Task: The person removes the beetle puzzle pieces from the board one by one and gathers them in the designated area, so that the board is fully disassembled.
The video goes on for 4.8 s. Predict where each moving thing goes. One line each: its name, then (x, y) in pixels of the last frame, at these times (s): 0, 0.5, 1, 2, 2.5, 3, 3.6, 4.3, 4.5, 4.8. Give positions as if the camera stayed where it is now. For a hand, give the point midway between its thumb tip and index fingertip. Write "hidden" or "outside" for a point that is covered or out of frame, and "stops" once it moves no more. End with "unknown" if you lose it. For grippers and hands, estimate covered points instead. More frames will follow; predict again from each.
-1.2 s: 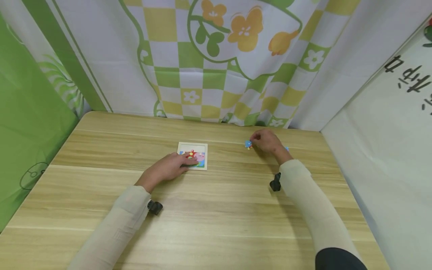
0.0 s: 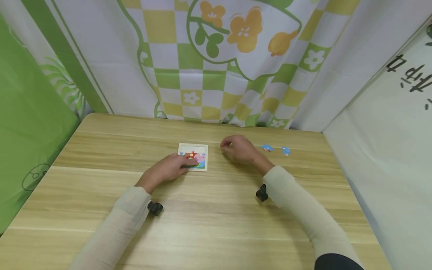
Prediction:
pink puzzle piece: (200, 157) (200, 157) (200, 157) (201, 157) (200, 156) (200, 156) (200, 156) (207, 155) (212, 155) (222, 155)
right hand: (224, 148) (211, 153) (207, 156) (207, 158) (207, 154) (208, 153) (208, 152) (216, 150) (221, 150) (230, 150)

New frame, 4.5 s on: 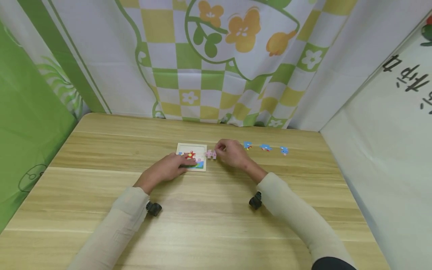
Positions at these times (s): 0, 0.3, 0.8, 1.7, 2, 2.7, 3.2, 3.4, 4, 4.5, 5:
pink puzzle piece: (211, 154) (220, 154) (245, 158) (279, 160) (283, 161) stops
right hand: (219, 150) (228, 150) (253, 154) (286, 156) (290, 158) (290, 158) (290, 158) (290, 158) (288, 156) (265, 157) (232, 157)

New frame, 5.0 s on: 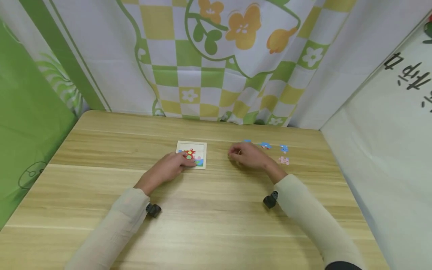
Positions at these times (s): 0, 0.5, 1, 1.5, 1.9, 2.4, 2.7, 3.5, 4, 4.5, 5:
red puzzle piece with yellow spots: (190, 154) (190, 154) (190, 154) (190, 154) (190, 155) (190, 155) (191, 152) (214, 150) (233, 153) (253, 154) (265, 156)
right hand: (231, 156) (211, 152) (203, 151) (200, 153) (199, 151) (198, 150) (200, 148) (222, 146) (239, 150) (260, 150) (271, 153)

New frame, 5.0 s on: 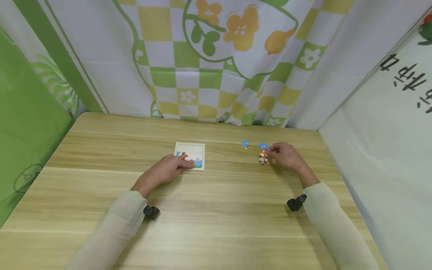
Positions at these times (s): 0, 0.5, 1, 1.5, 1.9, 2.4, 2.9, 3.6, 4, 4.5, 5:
right hand: (269, 154) (271, 154) (271, 154) (271, 154) (269, 154) (246, 152) (219, 152) (196, 152) (193, 151) (190, 153) (189, 153)

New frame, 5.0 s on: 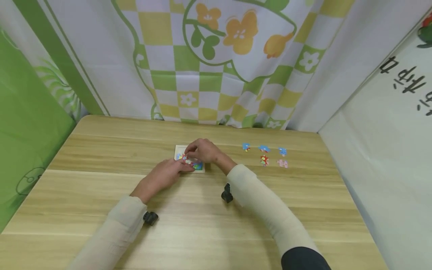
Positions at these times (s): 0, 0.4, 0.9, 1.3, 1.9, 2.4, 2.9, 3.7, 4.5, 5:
red and yellow puzzle piece with blue edge: (180, 157) (181, 157) (184, 157) (205, 155) (239, 157) (248, 157) stops
right hand: (190, 155) (189, 154) (193, 153) (213, 150) (247, 153) (255, 154) (254, 154) (254, 154) (246, 153) (223, 159)

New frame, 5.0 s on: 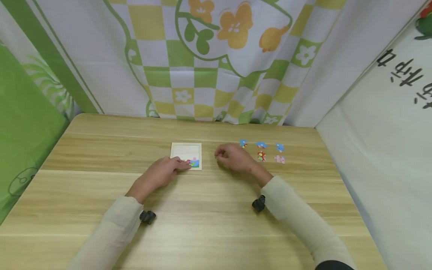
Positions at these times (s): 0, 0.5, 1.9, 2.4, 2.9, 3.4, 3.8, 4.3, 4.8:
blue and green corner puzzle piece: (194, 163) (194, 163) (194, 163) (194, 163) (194, 164) (207, 162) (228, 162) (253, 166) (271, 170)
right hand: (220, 156) (204, 158) (200, 163) (200, 162) (202, 159) (214, 158) (235, 158) (261, 163) (278, 165)

